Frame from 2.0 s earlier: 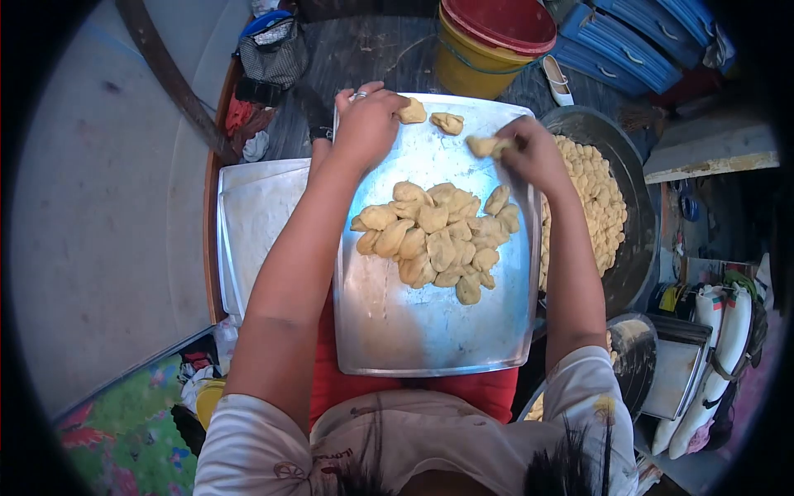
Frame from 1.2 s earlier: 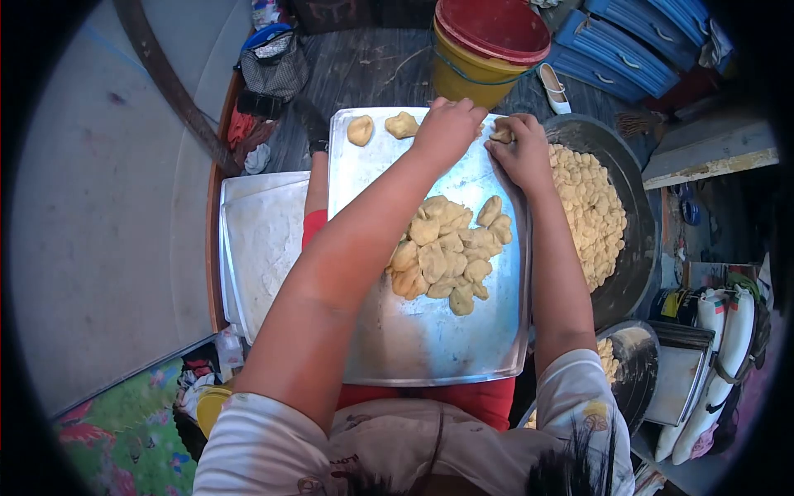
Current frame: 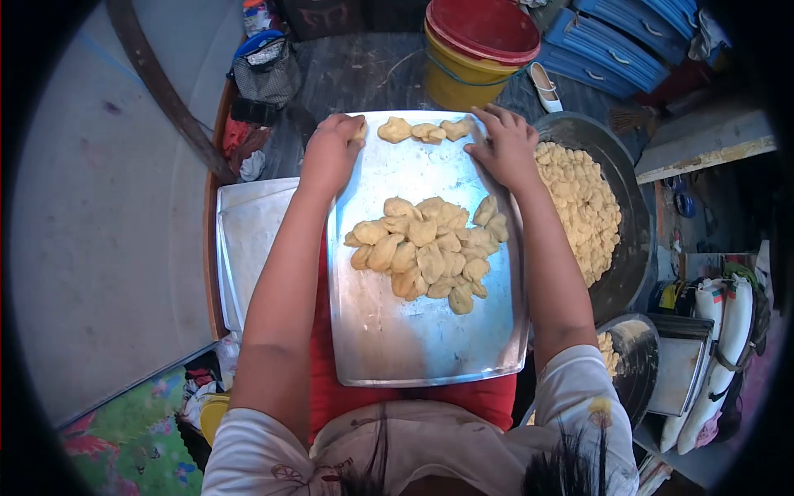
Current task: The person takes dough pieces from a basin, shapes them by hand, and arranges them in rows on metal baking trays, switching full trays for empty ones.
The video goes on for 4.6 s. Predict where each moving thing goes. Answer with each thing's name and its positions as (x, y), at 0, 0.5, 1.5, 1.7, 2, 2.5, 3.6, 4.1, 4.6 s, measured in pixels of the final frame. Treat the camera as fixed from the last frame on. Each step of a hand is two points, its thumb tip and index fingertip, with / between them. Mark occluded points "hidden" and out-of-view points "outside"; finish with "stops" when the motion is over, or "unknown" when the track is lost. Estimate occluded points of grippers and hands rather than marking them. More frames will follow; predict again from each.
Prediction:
dough piece: hidden hidden (371, 157) (368, 157) (363, 157) (355, 157) (369, 150) (367, 150) (360, 149)
left hand: (361, 147)/(363, 121) (397, 153)/(398, 128) (367, 166)/(365, 152) (384, 165)/(382, 151) (401, 169)/(409, 153) (441, 158)/(443, 142) (359, 143)/(355, 125) (369, 160)/(363, 138) (367, 196)/(366, 178)
right hand: (470, 150)/(476, 113) (477, 140)/(480, 119) (424, 236)/(412, 212) (437, 177)/(437, 155) (427, 203)/(431, 181) (484, 200)/(475, 176) (467, 169)/(466, 149) (479, 163)/(482, 145) (445, 183)/(446, 170)

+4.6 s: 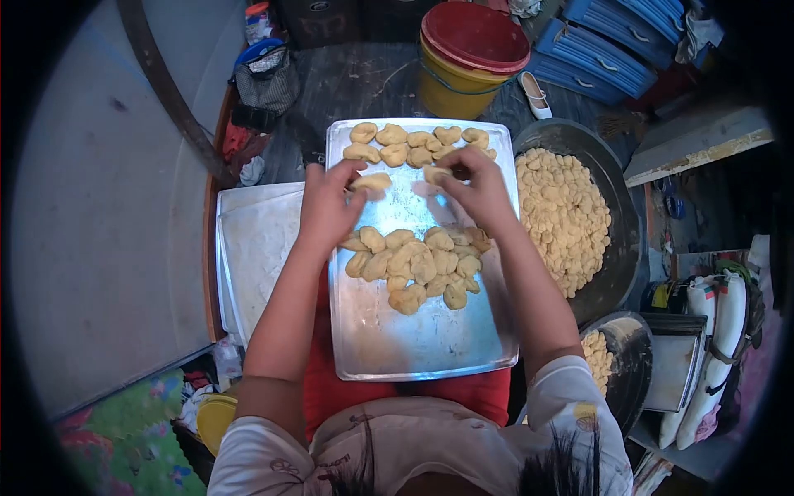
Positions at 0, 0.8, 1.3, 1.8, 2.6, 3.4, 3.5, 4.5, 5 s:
dough piece: hidden hidden hidden hidden (365, 222) (382, 215) (382, 215) hidden hidden
curved dough piece: hidden hidden hidden hidden (417, 221) (432, 211) stops
left hand: (366, 197)/(365, 180) (392, 190)/(399, 172) (413, 188)/(419, 177) (447, 187)/(451, 169) (365, 229)/(361, 216) (383, 150)/(362, 131) (383, 151)/(364, 132) unknown
right hand: (438, 183)/(439, 172) (431, 185)/(429, 175) (445, 187)/(449, 170) (487, 186)/(482, 177) (423, 237)/(420, 218) (450, 185)/(451, 156) (449, 186)/(448, 158) (440, 177)/(433, 147) (467, 180)/(480, 139)

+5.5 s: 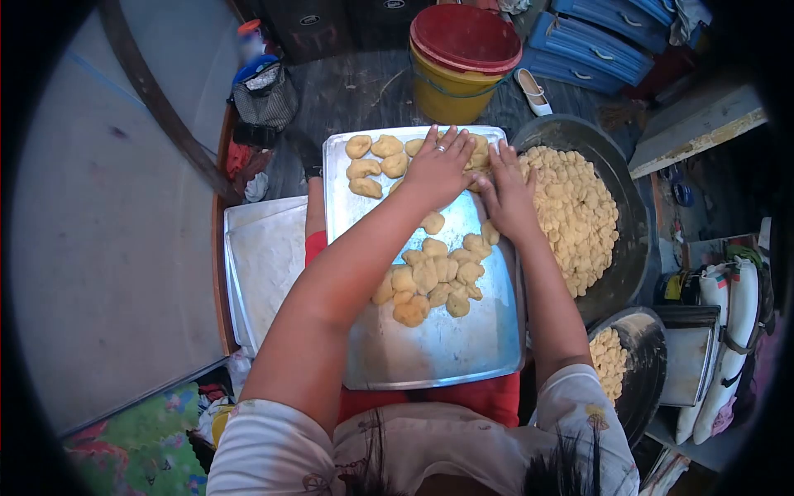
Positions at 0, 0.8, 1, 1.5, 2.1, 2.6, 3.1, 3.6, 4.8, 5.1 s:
dough piece: hidden (379, 227) (368, 209) (365, 209) stops
curved dough piece: (432, 222) (404, 213) (401, 211) (406, 206) (400, 207) stops
dough piece: hidden hidden hidden hidden (483, 238) (479, 198) stops
dough piece: hidden hidden hidden hidden hidden hidden (370, 297) (365, 243) (369, 234) (369, 234)
dough piece: hidden hidden hidden hidden hidden hidden (416, 245) (396, 230) stops
dough piece: hidden hidden hidden hidden hidden hidden hidden hidden (467, 261) (484, 225)
left hand: (474, 174)/(469, 138) (385, 233)/(378, 211) (377, 220)/(370, 198) (395, 219)/(403, 202) (440, 215)/(443, 197) (415, 248)/(411, 226) (370, 302)/(373, 285) (373, 255)/(373, 234) (455, 233)/(456, 213) (456, 235)/(459, 220)
right hand: (479, 179)/(494, 145) (418, 219)/(413, 211) (427, 225)/(425, 214) (476, 216)/(475, 201) (482, 241)/(473, 227) (481, 219)/(481, 204) (416, 265)/(405, 244) (432, 267)/(420, 254) (479, 260)/(478, 248) (487, 232)/(491, 220)

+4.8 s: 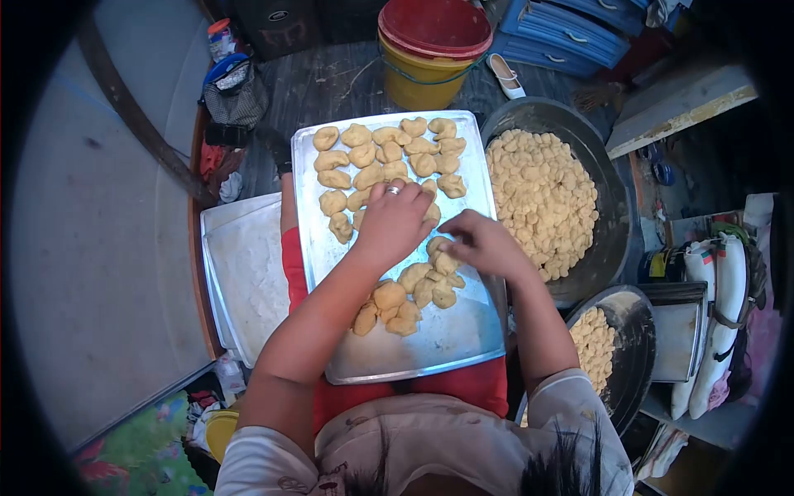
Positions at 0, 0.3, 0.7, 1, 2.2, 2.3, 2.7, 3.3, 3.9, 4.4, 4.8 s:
dough piece: (442, 247) (457, 210) stops
dough piece: hidden hidden (400, 300) (383, 306) hidden hidden hidden hidden (346, 279) (337, 278) (338, 279)
left hand: (427, 219)/(427, 199) (429, 221)/(431, 206) (405, 304)/(405, 284) (378, 321)/(376, 297) (386, 264)/(391, 242) (400, 259)/(406, 240) (404, 245)/(412, 229) (455, 279)/(457, 268) (344, 297)/(349, 282) (341, 305)/(336, 290) (367, 297)/(373, 284)
right hand: (454, 245)/(452, 233) (460, 216)/(463, 204) (450, 285)/(441, 268) (405, 256)/(404, 235) (413, 261)/(419, 234) (423, 261)/(426, 235) (454, 263)/(454, 244) (480, 252)/(474, 229) (442, 274)/(438, 251) (393, 285)/(386, 271) (421, 270)/(419, 258)

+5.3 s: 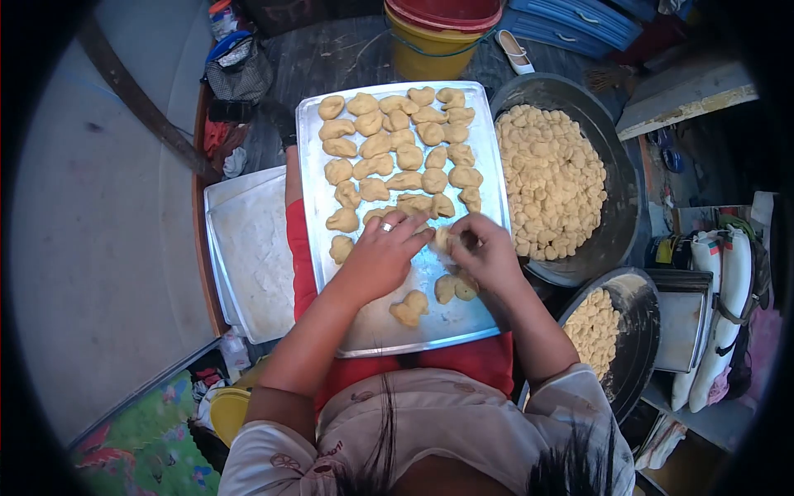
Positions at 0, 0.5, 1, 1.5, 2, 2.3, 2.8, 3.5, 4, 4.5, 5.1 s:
dough piece: (465, 286) (468, 285) (483, 224) (479, 241) (469, 269) (478, 224) stops
dough piece: hidden hidden hidden hidden (430, 289) (430, 289) (422, 293) (377, 261) (384, 260) stops
dough piece: (403, 314) (403, 314) (403, 314) (403, 314) (403, 314) (403, 314) (403, 314) (364, 307) (365, 272) (361, 270) (355, 267)
dough piece: (416, 301) (416, 301) (416, 301) (416, 301) (416, 301) (416, 301) (416, 301) (380, 296) (417, 258) stops
left hand: (403, 252)/(427, 231) (442, 247)/(450, 231) (430, 315)/(428, 291) (397, 322)/(402, 304) (421, 313)/(426, 294) (394, 297)/(392, 281) (361, 248)/(360, 228) (370, 314)/(364, 286) (369, 282)/(363, 260) (395, 275)/(385, 253) (535, 272)/(540, 247)
right hand: (445, 255)/(448, 240) (483, 291)/(462, 268) (492, 234)/(489, 215) (492, 260)/(495, 243) (473, 276)/(473, 261) (489, 239)/(488, 221) (435, 287)/(425, 264) (389, 278)/(381, 257) (426, 275)/(423, 264) (461, 257)/(466, 232) (499, 222)/(516, 210)

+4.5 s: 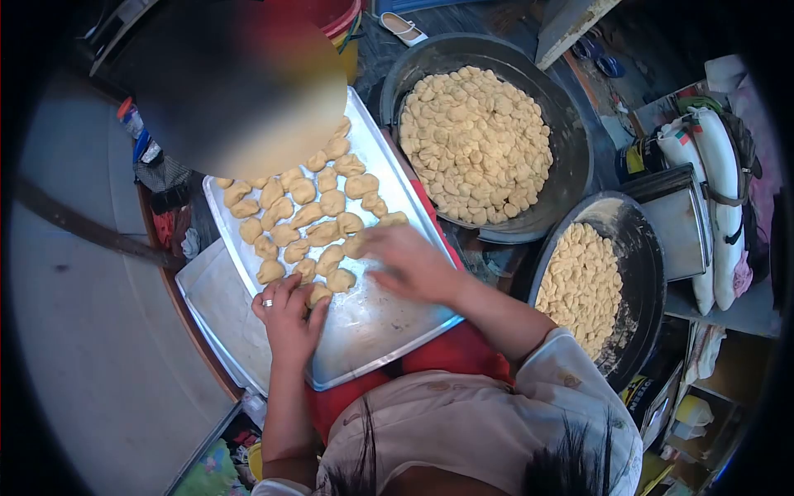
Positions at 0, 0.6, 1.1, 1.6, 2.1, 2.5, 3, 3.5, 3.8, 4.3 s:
handful of dough pieces: hidden hidden (483, 158) (375, 384) (380, 414) (379, 413) (378, 407) (375, 406) (372, 406) (344, 411)
dough piece: hidden hidden hidden hidden (381, 410) (362, 273) (361, 280) stops
dough piece: hidden hidden hidden hidden hidden hidden (388, 414) (389, 268) stops
dough piece: hidden hidden hidden hidden hidden hidden hidden hidden (374, 399) (302, 357)
left hand: (329, 305)/(312, 288) (471, 249)/(468, 220) (441, 304)/(440, 283) (344, 358)/(380, 343) (355, 396)/(393, 390) (351, 392)/(387, 388) (350, 385)/(383, 379) (349, 392)/(380, 376) (349, 395)/(379, 374) (321, 403)/(340, 380)
right hand: (377, 268)/(368, 244) (445, 201)/(459, 182) (483, 169)/(484, 154) (399, 401)/(377, 389) (384, 412)/(361, 396) (372, 278)/(369, 264) (400, 418)/(386, 409) (391, 282)/(386, 267) (387, 394)/(362, 378) (316, 350)/(306, 342)

